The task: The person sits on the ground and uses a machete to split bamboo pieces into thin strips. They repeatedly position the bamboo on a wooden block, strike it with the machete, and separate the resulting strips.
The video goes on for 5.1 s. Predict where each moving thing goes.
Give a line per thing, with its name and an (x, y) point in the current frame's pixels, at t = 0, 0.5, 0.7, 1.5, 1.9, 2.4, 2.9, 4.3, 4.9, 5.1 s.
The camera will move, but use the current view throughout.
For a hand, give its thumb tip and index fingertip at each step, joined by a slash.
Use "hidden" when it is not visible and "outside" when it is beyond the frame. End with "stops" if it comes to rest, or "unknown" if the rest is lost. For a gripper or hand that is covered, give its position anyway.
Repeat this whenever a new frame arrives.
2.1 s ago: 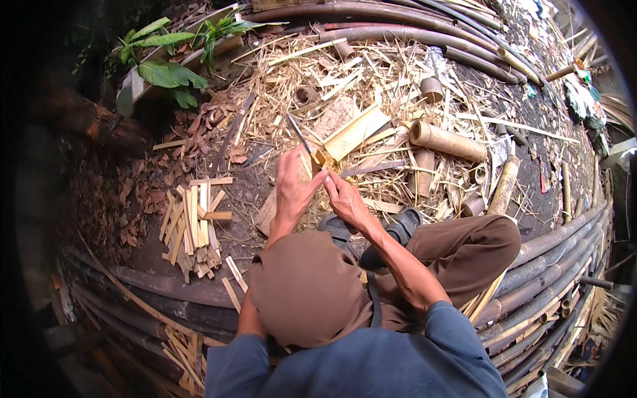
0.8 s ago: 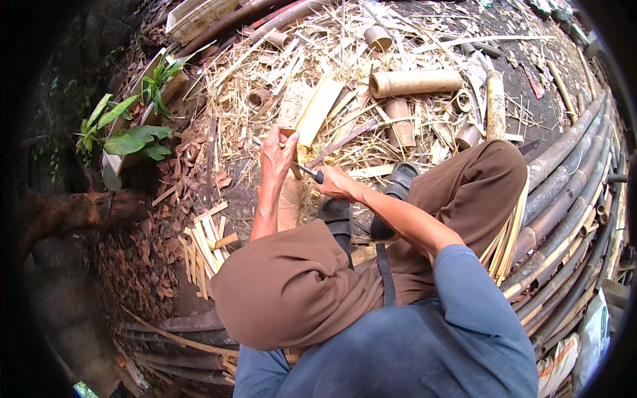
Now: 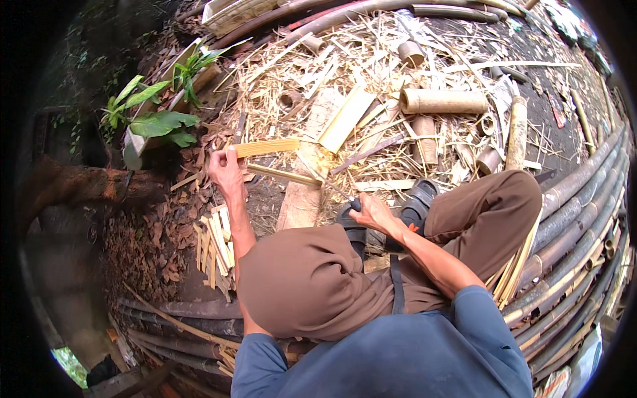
machete with black handle: (314, 183) (296, 186) (314, 181) (330, 176) (328, 176) (308, 193) (327, 178) (336, 180) (302, 197) (321, 196)
flat yellow bamboo strip: (263, 148) (289, 170) (290, 172) (288, 168) (288, 176) (287, 180) (293, 183) hidden hidden hidden
thick bamboo slat: (281, 174) (280, 178) (280, 178) (280, 178) (280, 178) (280, 178) (280, 178) (277, 174) (290, 186) (290, 186)
left hand: (238, 146)/(238, 153) (261, 177)/(270, 177) (259, 177)/(268, 178) (257, 169)/(264, 166) (261, 179)/(256, 175) (268, 187)/(263, 178) (277, 192)/(270, 183) (268, 170)/(269, 169) (258, 189)/(275, 191) (258, 188)/(274, 189)
right hand: (351, 210)/(360, 202) (322, 211)/(329, 206) (325, 202)/(333, 203) (344, 195)/(349, 199) (340, 197)/(348, 199) (335, 208)/(343, 206) (348, 201)/(357, 202) (353, 202)/(361, 201) (327, 215)/(333, 214) (336, 210)/(344, 211)

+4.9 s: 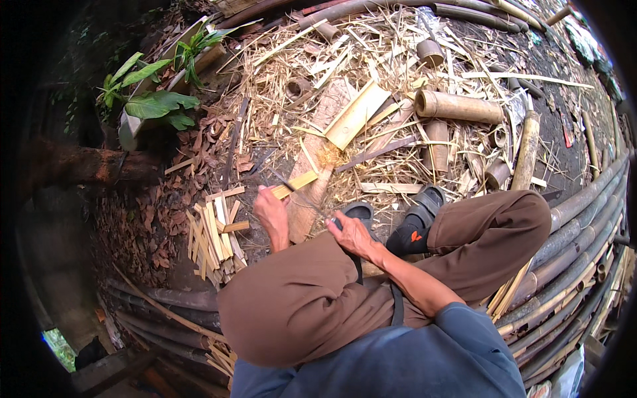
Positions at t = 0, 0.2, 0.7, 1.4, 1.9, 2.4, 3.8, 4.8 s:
machete with black handle: (305, 197) (324, 197) (348, 171) (323, 161) (323, 160) (320, 158) (310, 143) (326, 157)
thick bamboo slat: (294, 185) (293, 185) (288, 176) (328, 174) (329, 172) (329, 171) (332, 164) (338, 180)
left hand: (259, 186)/(276, 189) (259, 184)/(275, 186) (277, 175)/(276, 166) (333, 173)/(324, 170) (336, 175)/(329, 162) (337, 173)/(330, 163) (333, 191)/(306, 169) (344, 179)/(331, 191)
right hand: (330, 220)/(336, 217) (339, 214)/(347, 215) (359, 197)/(364, 200) (341, 182)/(332, 192) (342, 181)/(340, 202) (339, 183)/(331, 184) (333, 184)/(329, 165) (350, 190)/(352, 181)

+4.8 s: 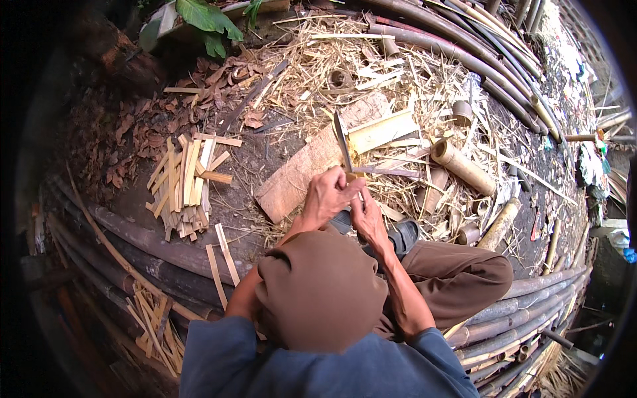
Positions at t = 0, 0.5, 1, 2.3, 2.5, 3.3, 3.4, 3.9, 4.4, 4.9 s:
machete with black handle: (345, 154) (361, 183) (358, 183) (361, 178) (353, 181) (336, 171) (333, 169) (352, 154) (308, 183) (300, 184)
thick bamboo slat: (351, 180) (353, 191) (354, 193) (355, 191) (354, 190) (357, 193) (356, 195) (292, 140) (295, 169) (289, 171)
left hand: (361, 182)/(340, 187) (373, 216)/(360, 214) (371, 221)/(364, 211) (381, 222)/(382, 201) (381, 222)/(381, 200) (384, 222)/(383, 204) (382, 221)/(381, 203) (282, 125)/(286, 130) (267, 153)/(273, 155) (265, 163)/(272, 174)
right hand: (354, 194)/(356, 187) (364, 222)/(363, 226) (365, 226)/(363, 222) (370, 235)/(371, 229) (371, 236)/(372, 231) (352, 212)/(353, 206) (352, 211)/(353, 204) (362, 190)/(369, 168) (321, 215)/(329, 218) (313, 216)/(318, 223)

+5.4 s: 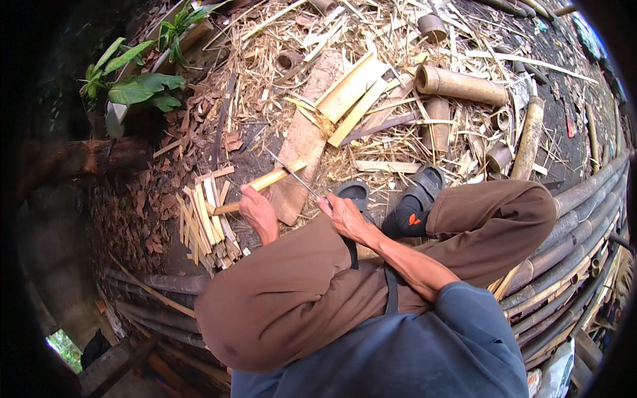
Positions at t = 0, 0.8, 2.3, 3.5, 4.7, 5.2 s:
machete with black handle: (299, 179) (316, 181) (304, 177) (316, 169) (336, 167) (336, 167)
thick bamboo slat: (275, 177) (280, 173) (279, 177) (266, 178) (292, 188) (440, 65)
left hand: (245, 183)/(260, 192) (240, 178)/(256, 189) (257, 181)/(270, 183) (250, 177)/(263, 180) (277, 169)/(284, 163) (297, 195)/(302, 192)
right hand: (316, 205)/(328, 210) (330, 199)/(342, 202) (321, 198)/(333, 204) (343, 181)/(352, 185) (327, 181)/(333, 187) (359, 126)/(357, 118)

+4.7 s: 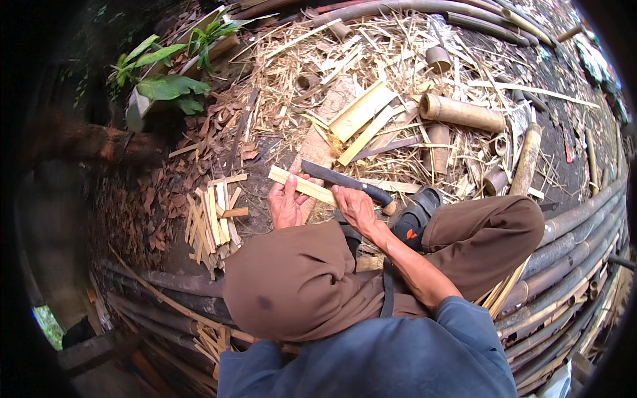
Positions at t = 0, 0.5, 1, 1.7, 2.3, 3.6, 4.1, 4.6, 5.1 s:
machete with black handle: (345, 182) (345, 182) (345, 182) (345, 182) (340, 180) (320, 186) (316, 198) (333, 186) (309, 183)
thick bamboo slat: (304, 186) (437, 91) stops
thin pale bamboo strip: (365, 135) (365, 135) (365, 146) (320, 170) (274, 168) (289, 170) (283, 181) (290, 174) (286, 182)
left hand: (289, 177)/(296, 173) (304, 207)/(308, 206) (308, 189)/(314, 187) (305, 154)/(316, 155) (255, 165)/(257, 160) (272, 174)/(276, 169) (260, 183)/(269, 183) (278, 173)/(280, 171) (292, 188)/(293, 180)
right hand: (333, 192)/(338, 200) (366, 147)/(365, 140) (362, 169)/(362, 165) (350, 188)/(353, 193) (368, 200)/(374, 186) (338, 211)/(348, 213) (332, 217)/(339, 212) (346, 206)/(356, 206) (343, 208)/(350, 195)

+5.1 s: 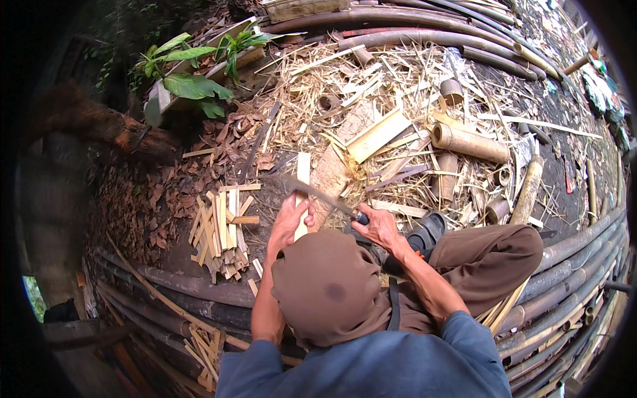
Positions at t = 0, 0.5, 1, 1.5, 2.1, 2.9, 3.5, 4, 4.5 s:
machete with black handle: (323, 198) (319, 205) (393, 172) (407, 143) (450, 114) (376, 178) (334, 150) (330, 149) (333, 143)
thin pale bamboo strip: (303, 194) (304, 194) (318, 202) (229, 208) hidden hidden hidden hidden hidden
wide curved half-section of bamboo: (378, 135) (378, 135) (378, 135) (378, 135) (364, 99) (284, 159) (319, 172) (327, 152) (331, 151)
left hand: (308, 200)/(309, 193) (311, 213)/(311, 203) (316, 225)/(314, 208) (234, 214)/(224, 205) (353, 128)/(349, 127) (310, 159)/(306, 157) (341, 170)/(338, 166) (338, 166)/(335, 158) (330, 182)/(318, 159)
right hand: (354, 225)/(361, 213) (350, 224)/(358, 211) (398, 186)/(406, 179) (402, 180)/(402, 188) (410, 168)/(417, 167) (378, 208)/(385, 213) (352, 184)/(354, 184) (346, 187)/(354, 181) (351, 177)/(357, 180)

